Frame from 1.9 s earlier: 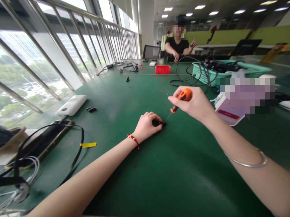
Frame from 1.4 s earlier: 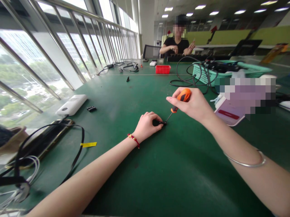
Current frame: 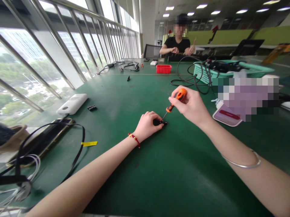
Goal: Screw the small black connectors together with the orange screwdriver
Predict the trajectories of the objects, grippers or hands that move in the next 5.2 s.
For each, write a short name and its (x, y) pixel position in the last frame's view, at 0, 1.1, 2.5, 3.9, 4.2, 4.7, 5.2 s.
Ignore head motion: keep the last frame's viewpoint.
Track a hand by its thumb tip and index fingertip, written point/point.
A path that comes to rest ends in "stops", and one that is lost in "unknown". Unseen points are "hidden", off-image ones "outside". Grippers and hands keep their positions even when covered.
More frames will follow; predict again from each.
orange and black screwdriver: (174, 102) (174, 103) (176, 106) (169, 101) (169, 103) (163, 98) (162, 100)
small black connector: (161, 122) (161, 123) (161, 123) (160, 122) (159, 122) (155, 118) (155, 118)
left hand: (162, 125)/(161, 123) (163, 125)/(162, 124) (163, 125)/(162, 124) (161, 125)/(161, 124) (160, 124)/(160, 123) (157, 121)/(157, 120) (157, 120)/(157, 119)
right hand: (169, 99)/(175, 101) (169, 99)/(175, 96) (167, 104)/(169, 101) (164, 95)/(167, 95) (159, 93)/(166, 96) (156, 86)/(164, 92) (157, 91)/(162, 92)

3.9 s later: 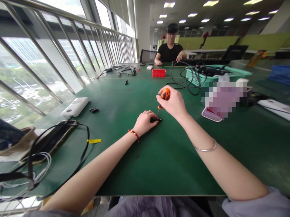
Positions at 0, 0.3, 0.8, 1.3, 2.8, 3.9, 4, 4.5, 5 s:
orange and black screwdriver: (162, 101) (162, 102) (158, 99) (157, 100) (166, 113) (162, 116) stops
right hand: (158, 97)/(160, 96) (155, 94)/(160, 97) (152, 90)/(158, 94) (152, 93)/(157, 94) (163, 116)/(161, 113) (158, 120)/(158, 118) stops

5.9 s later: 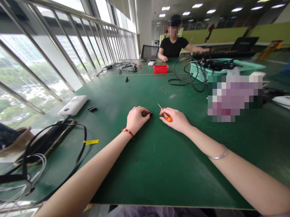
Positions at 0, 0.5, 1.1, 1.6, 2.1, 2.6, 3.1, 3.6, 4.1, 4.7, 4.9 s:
orange and black screwdriver: (166, 115) (166, 115) (166, 115) (166, 115) (167, 115) (166, 115) (167, 116) (167, 116) (170, 108) (181, 102) (181, 102)
small black connector: (147, 114) (148, 114) (152, 114) (150, 116) (118, 115) (111, 115) (112, 115) (112, 115) (143, 117) (158, 120) (158, 120)
left hand: (149, 114)/(149, 115) (149, 114)/(150, 114) (152, 115)/(153, 114) (151, 118)/(153, 119) (121, 116)/(121, 117) (110, 113)/(106, 114) (113, 114)/(109, 116) (114, 115)/(110, 118) (143, 119)/(144, 118) (161, 122)/(161, 120) (160, 122)/(161, 121)
right hand: (161, 119)/(161, 117) (162, 119)/(161, 117) (162, 118)/(161, 116) (162, 118)/(162, 116) (163, 119)/(162, 117) (163, 119)/(162, 117) (163, 119)/(162, 118) (163, 119)/(162, 118) (166, 111)/(169, 108) (176, 99)/(182, 102) (176, 99)/(181, 102)

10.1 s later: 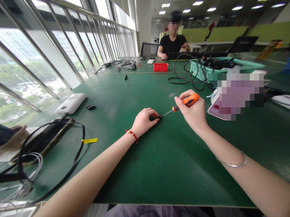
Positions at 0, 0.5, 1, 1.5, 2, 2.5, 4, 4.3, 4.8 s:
orange and black screwdriver: (182, 104) (181, 107) (181, 108) (180, 107) (179, 108) (179, 108) (180, 109) (180, 110) (178, 105)
right hand: (175, 99)/(182, 103) (172, 102)/(178, 100) (172, 103)/(178, 100) (173, 104)/(178, 100) (173, 108)/(178, 103) (171, 105)/(176, 101) (171, 107)/(174, 102) (173, 110)/(174, 104) (170, 104)/(177, 100)

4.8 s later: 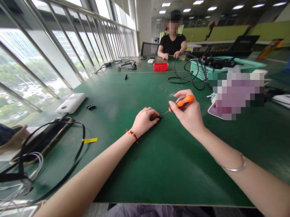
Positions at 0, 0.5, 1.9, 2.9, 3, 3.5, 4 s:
orange and black screwdriver: (178, 105) (180, 106) (179, 103) (171, 96) (170, 95) (167, 93) (168, 94)
right hand: (171, 104)/(177, 99) (174, 104)/(180, 104) (172, 106)/(180, 96) (166, 99)/(170, 90) (163, 95)/(169, 91) (162, 92)/(169, 87) (162, 89)/(168, 90)

